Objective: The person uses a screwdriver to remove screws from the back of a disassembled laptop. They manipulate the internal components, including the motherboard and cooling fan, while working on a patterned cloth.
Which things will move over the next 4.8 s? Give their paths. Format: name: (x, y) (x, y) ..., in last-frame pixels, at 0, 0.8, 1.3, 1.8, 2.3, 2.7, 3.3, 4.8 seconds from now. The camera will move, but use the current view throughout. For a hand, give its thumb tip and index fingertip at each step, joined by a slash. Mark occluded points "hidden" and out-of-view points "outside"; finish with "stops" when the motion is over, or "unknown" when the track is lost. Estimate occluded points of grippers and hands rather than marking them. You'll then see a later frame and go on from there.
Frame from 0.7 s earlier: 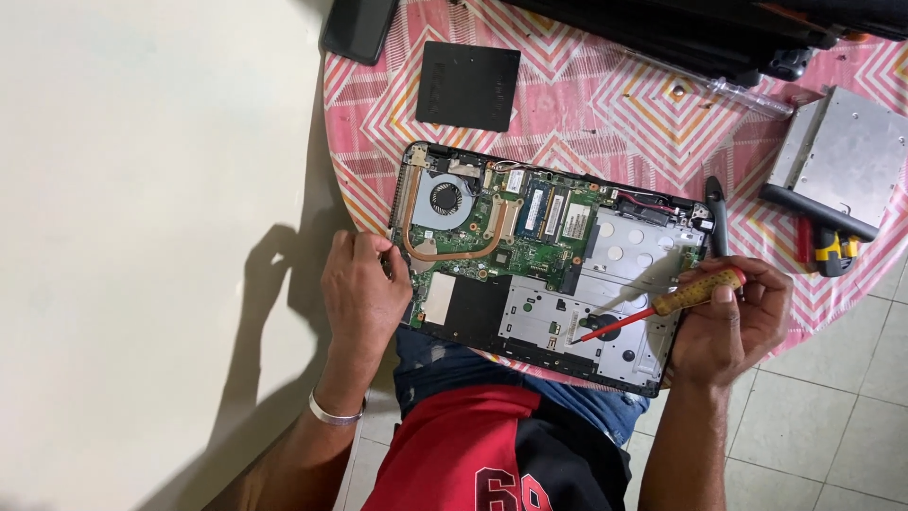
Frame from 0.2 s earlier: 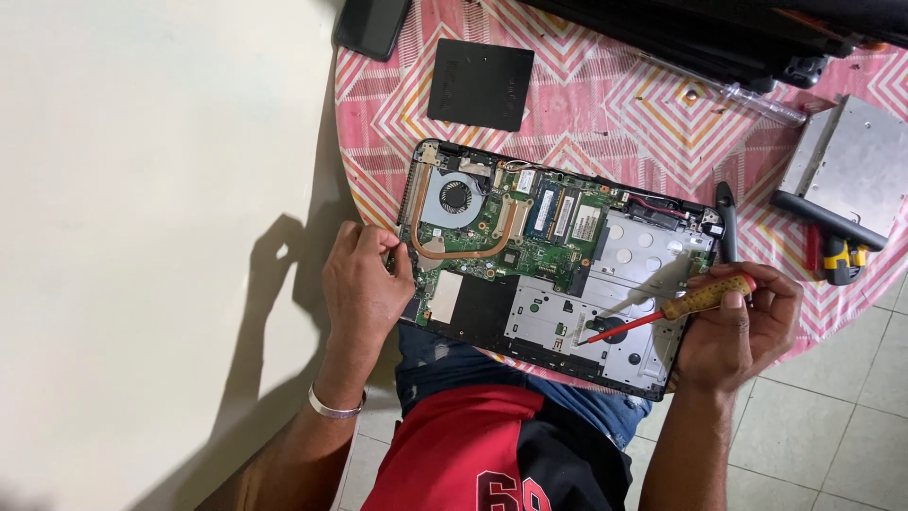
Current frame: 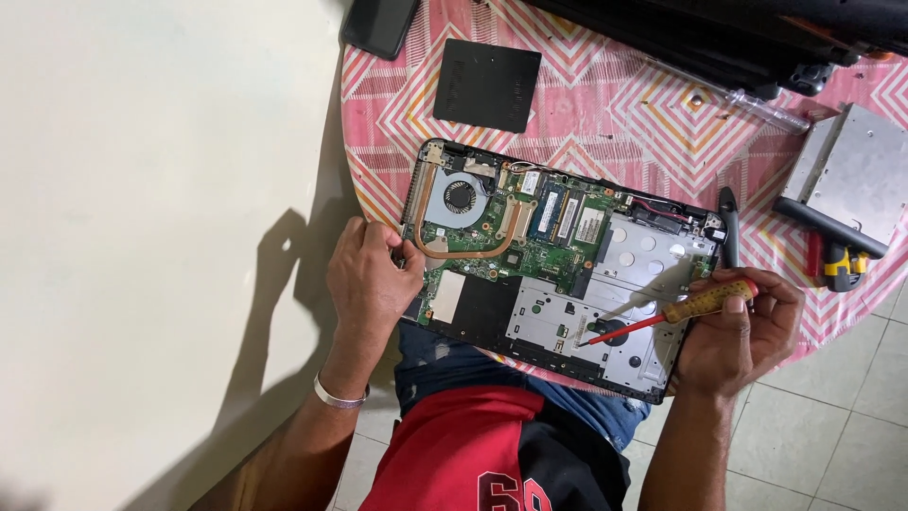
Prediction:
left hand: (403, 244)/(391, 249) (405, 245)/(392, 246) (402, 246)/(391, 248) (404, 249)/(392, 246) (402, 249)/(389, 250) (405, 245)/(394, 246) (393, 253)/(392, 246) (417, 223)/(408, 225)

